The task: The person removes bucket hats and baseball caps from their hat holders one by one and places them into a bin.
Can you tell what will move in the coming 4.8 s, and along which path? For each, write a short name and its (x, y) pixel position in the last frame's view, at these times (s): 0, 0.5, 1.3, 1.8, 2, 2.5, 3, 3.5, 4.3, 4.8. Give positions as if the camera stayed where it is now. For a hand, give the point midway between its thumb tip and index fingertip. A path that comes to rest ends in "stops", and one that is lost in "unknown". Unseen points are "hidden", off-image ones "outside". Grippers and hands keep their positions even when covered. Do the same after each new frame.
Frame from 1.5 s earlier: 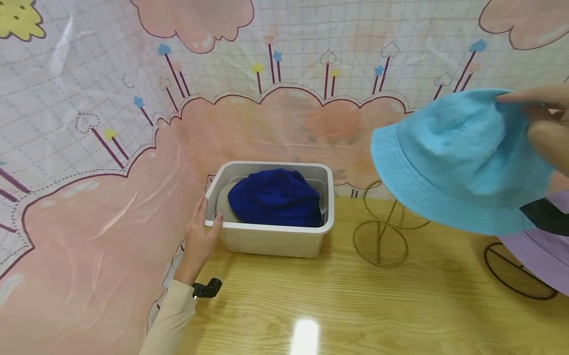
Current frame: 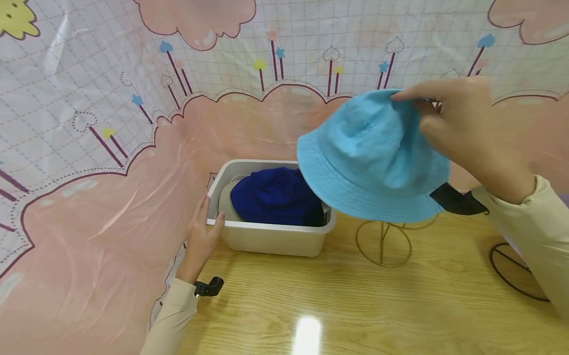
light blue bucket hat: (375, 156) (348, 159) (313, 171) (295, 170) (293, 172) (283, 176) (280, 177) (274, 188) (276, 191) (279, 191)
right hand: (403, 96) (371, 102) (328, 121) (310, 122) (305, 126) (287, 134) (279, 141) (268, 156) (277, 168) (285, 174)

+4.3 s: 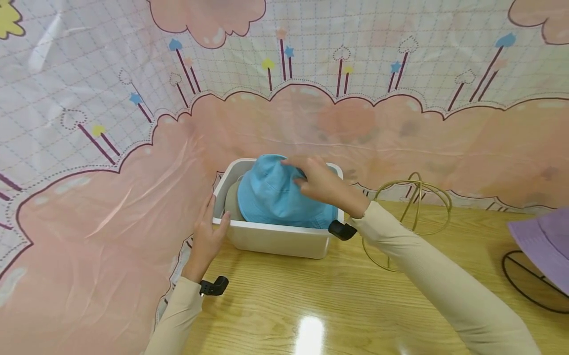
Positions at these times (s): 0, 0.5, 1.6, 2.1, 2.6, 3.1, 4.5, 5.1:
right hand: (282, 170) (290, 177) (344, 174) (361, 177) (375, 181) (398, 183) (467, 186) (499, 189)

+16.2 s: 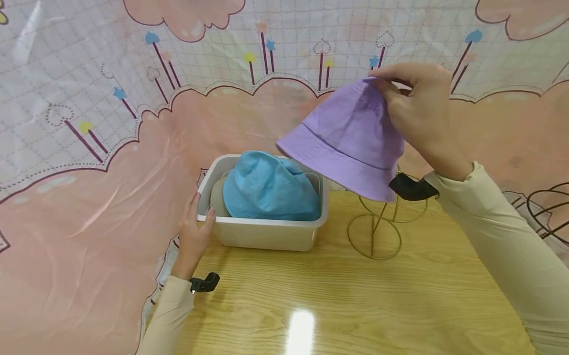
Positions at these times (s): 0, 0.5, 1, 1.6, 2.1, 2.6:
purple bucket hat: (349, 139) (296, 133) (261, 188) (268, 187) stops
right hand: (369, 76) (313, 79) (258, 146) (251, 174) (278, 179) (356, 179)

